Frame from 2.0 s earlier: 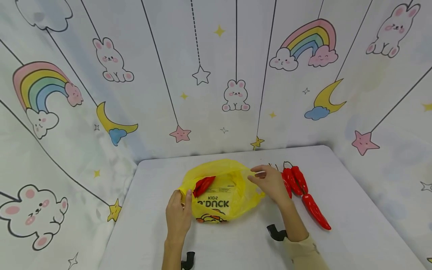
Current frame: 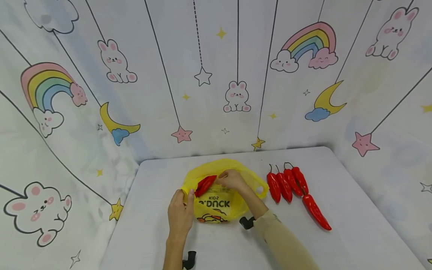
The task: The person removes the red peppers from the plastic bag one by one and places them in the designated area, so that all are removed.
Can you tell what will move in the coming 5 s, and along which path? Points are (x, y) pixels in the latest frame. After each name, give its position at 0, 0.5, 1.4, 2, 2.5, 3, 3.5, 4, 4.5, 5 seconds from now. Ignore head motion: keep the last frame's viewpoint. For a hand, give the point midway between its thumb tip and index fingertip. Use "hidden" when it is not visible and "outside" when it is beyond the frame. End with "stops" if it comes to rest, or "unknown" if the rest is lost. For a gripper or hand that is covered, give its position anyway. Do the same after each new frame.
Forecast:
red chili pepper: (206, 184) (206, 184) (204, 186) (207, 189) (208, 189) (209, 190) (211, 190) (214, 191) (215, 191) (216, 193)

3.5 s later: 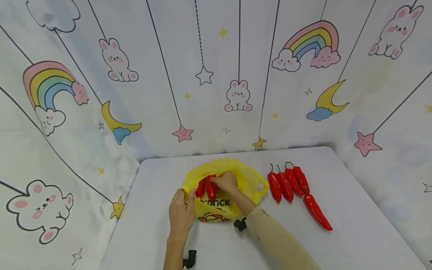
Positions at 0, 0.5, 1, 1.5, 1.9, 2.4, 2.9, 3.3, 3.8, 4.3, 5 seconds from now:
red chili pepper: (211, 189) (215, 190) (216, 191) (216, 193) (219, 193) (224, 196) (231, 195) (238, 194) (246, 195) (254, 195) (270, 195)
right hand: (214, 183) (217, 185) (217, 186) (217, 186) (220, 187) (225, 188) (232, 187) (239, 186) (248, 186) (256, 186) (272, 187)

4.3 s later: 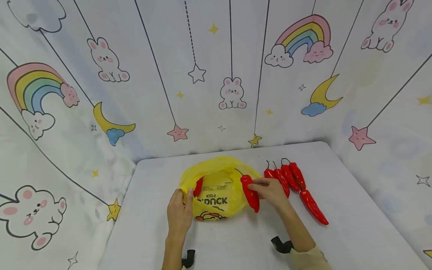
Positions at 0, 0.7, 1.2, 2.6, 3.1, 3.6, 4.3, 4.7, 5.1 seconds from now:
red chili pepper: (250, 193) (266, 193) (272, 194) (288, 200) (294, 202) (297, 204) stops
right hand: (252, 184) (268, 184) (275, 186) (293, 195) (299, 196) (301, 198) (301, 196) (295, 190) (280, 183)

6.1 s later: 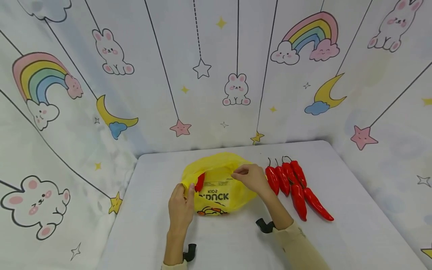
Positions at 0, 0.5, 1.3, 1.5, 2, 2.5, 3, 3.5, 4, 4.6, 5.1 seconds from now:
red chili pepper: (200, 182) (200, 182) (200, 182) (200, 182) (200, 183) (199, 183) (200, 183) (202, 181) (207, 182) (213, 185) (221, 193)
right hand: (234, 175) (226, 174) (209, 179) (206, 178) (202, 178) (202, 177) (204, 179) (205, 180) (210, 180) (215, 185) (223, 191)

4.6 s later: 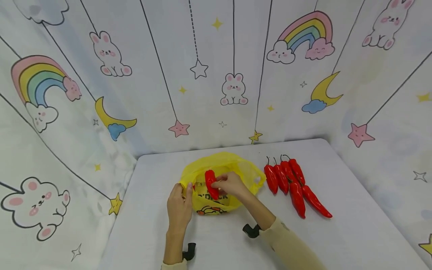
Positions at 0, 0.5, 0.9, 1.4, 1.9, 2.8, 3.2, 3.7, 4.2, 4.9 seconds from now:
red chili pepper: (212, 184) (220, 192) (227, 195) (246, 194) (265, 192) (285, 202) (286, 204) stops
right hand: (214, 184) (221, 190) (229, 194) (250, 193) (269, 192) (290, 202) (292, 204) (292, 206) (292, 206) (290, 197)

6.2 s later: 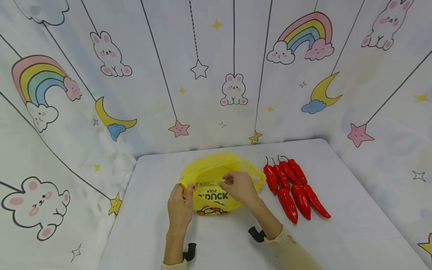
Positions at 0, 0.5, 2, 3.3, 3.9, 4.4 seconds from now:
red chili pepper: hidden hidden hidden (197, 187) (201, 184) (205, 183)
right hand: (223, 183) (210, 184) (198, 188) (195, 178) (201, 179) (206, 181)

